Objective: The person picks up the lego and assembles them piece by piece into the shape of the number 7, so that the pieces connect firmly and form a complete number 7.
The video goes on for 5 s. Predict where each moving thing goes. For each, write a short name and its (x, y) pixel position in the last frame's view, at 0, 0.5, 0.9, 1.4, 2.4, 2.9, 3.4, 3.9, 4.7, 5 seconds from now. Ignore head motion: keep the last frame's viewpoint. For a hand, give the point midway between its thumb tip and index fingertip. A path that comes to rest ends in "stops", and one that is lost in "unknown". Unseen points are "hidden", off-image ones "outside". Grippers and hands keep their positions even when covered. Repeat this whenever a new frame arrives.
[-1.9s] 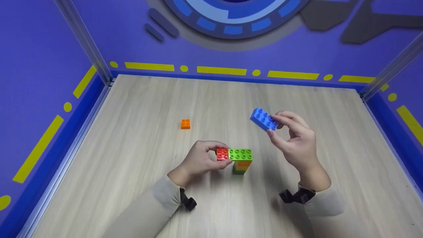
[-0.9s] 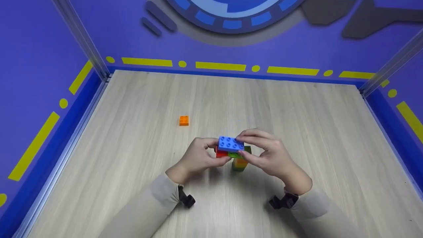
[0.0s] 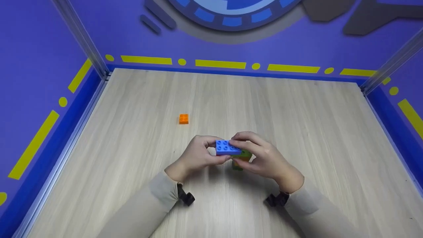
right hand: (234, 153) (233, 153) (233, 152) (233, 152) (233, 152) (232, 152) (232, 152) (236, 153) (224, 107) (208, 109)

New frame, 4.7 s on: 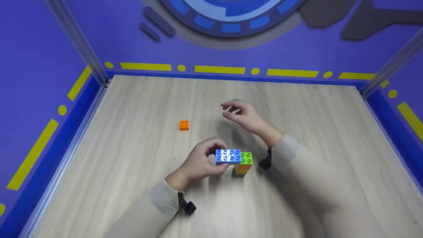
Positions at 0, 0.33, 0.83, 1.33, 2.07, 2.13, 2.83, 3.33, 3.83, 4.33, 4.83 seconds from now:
small orange lego brick: (184, 125) (184, 125) (184, 125) (185, 127) (204, 120) (207, 118) (233, 122) (241, 140) (243, 152) (243, 158) (243, 158)
right hand: (225, 112) (208, 115) (196, 122) (190, 130) (209, 122) (212, 120) (239, 125) (247, 142) (248, 155) (246, 159) (245, 158)

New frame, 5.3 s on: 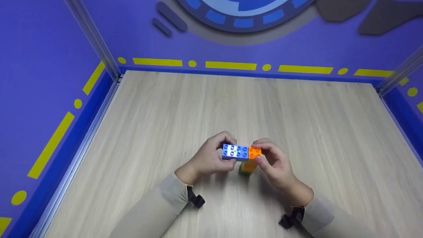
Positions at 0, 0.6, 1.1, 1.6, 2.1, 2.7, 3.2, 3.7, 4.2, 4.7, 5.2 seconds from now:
blue 2x4 lego brick: (235, 152) (236, 152) (235, 151) (235, 150) (238, 143) (238, 136) (237, 128) (239, 121) (241, 113) (238, 111) (237, 114)
small orange lego brick: (254, 153) (254, 153) (254, 153) (255, 151) (257, 144) (256, 136) (255, 130) (255, 122) (257, 113) (252, 112) (251, 115)
multicolored lego tower with lime green top: (248, 166) (249, 167) (248, 166) (249, 165) (251, 162) (250, 158) (250, 152) (252, 144) (253, 136) (252, 131) (251, 132)
small red lego piece: hidden hidden hidden hidden (233, 151) (233, 143) (232, 135) (233, 127) (235, 118) stops
left hand: (238, 157) (237, 158) (237, 157) (235, 154) (230, 148) (231, 141) (231, 134) (233, 126) (234, 118) stops
right hand: (255, 155) (255, 156) (255, 156) (256, 154) (258, 145) (260, 139) (260, 133) (262, 127) (262, 120) (258, 119) (256, 121)

